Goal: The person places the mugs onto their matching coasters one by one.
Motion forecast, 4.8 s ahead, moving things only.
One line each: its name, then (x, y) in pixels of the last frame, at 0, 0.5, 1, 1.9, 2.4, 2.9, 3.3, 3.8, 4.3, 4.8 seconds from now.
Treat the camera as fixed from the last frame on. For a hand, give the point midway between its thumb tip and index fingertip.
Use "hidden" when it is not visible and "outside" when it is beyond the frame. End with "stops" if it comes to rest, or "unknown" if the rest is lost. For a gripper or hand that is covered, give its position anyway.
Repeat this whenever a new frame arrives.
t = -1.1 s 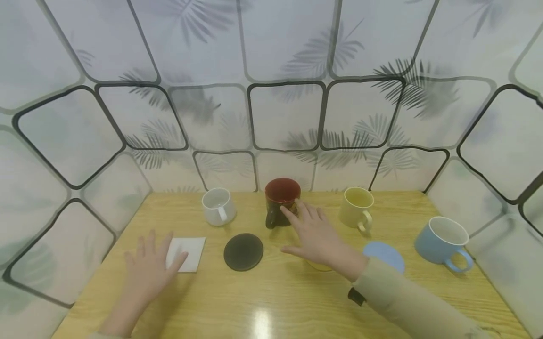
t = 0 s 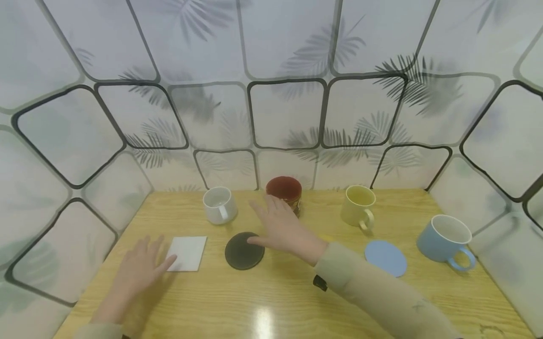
left hand: (169, 244) (172, 248) (175, 253) (177, 254) unknown
right hand: (249, 220) (238, 221) (234, 222) (231, 224) (228, 221) (224, 220) stops

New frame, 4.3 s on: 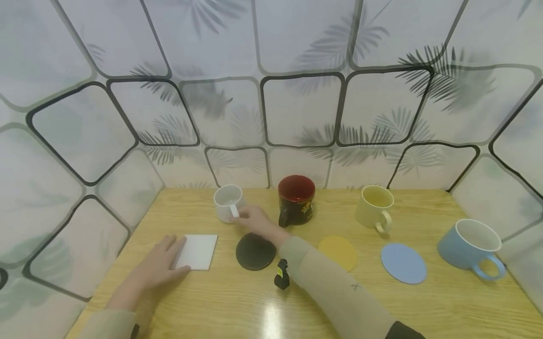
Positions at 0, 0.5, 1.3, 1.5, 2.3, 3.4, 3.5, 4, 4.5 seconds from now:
white mug: (229, 203) (229, 204) (229, 208) (227, 211) (218, 214) (200, 232) (199, 233) (197, 237) (195, 238)
right hand: (231, 220) (231, 220) (229, 224) (225, 226) (214, 233) (196, 253) (195, 254) (192, 259) (187, 263)

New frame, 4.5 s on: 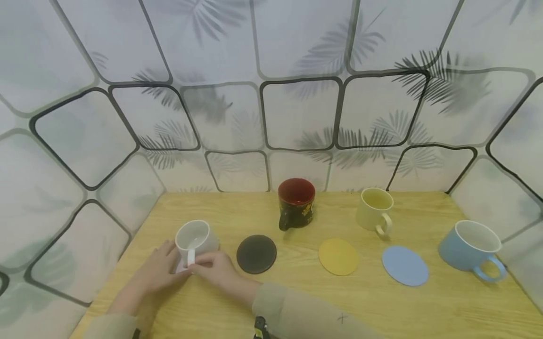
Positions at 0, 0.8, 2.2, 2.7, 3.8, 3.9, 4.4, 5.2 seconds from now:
left hand: (190, 255) (189, 257) (186, 260) (187, 260) (180, 257) (179, 257) (176, 255) (178, 247)
right hand: (188, 266) (184, 268) (175, 271) (178, 267) (195, 260) (198, 258) (215, 246) (235, 226)

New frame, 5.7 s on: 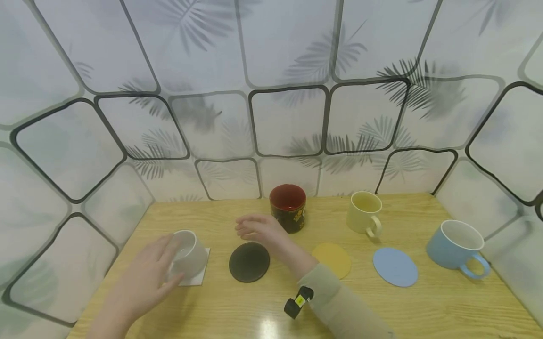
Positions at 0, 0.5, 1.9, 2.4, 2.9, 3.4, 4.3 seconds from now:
left hand: (184, 255) (198, 254) (224, 260) (229, 264) (231, 265) stops
right hand: (239, 222) (254, 214) (285, 216) (287, 220) (285, 222) (282, 225) (278, 226)

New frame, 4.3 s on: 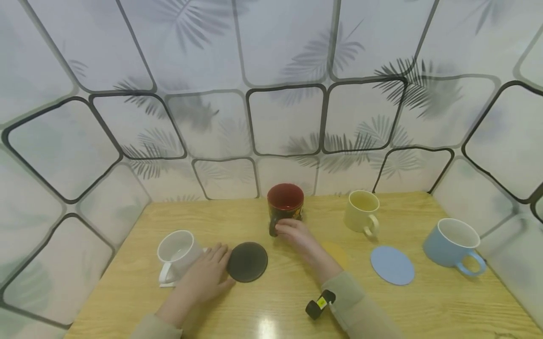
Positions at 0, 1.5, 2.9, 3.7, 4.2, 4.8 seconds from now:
black mug with red interior: (285, 207) (285, 208) (283, 209) (280, 211) (277, 214) (273, 220)
right hand: (276, 226) (267, 228) (270, 228) (268, 235) (266, 238) (262, 247)

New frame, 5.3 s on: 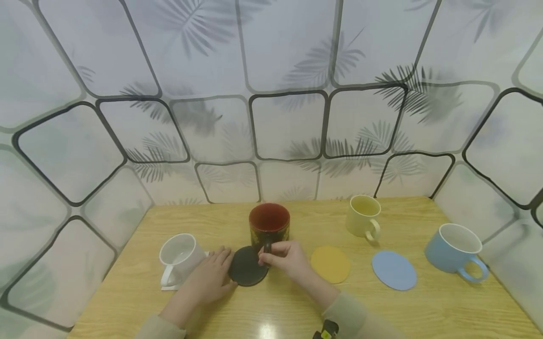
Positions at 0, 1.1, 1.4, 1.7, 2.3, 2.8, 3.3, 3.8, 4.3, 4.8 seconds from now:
black mug with red interior: (270, 228) (255, 238) (252, 241) (250, 241) (248, 244) (246, 246) stops
right hand: (259, 256) (246, 269) (243, 272) (241, 274) (236, 279) (232, 283) (229, 285) stops

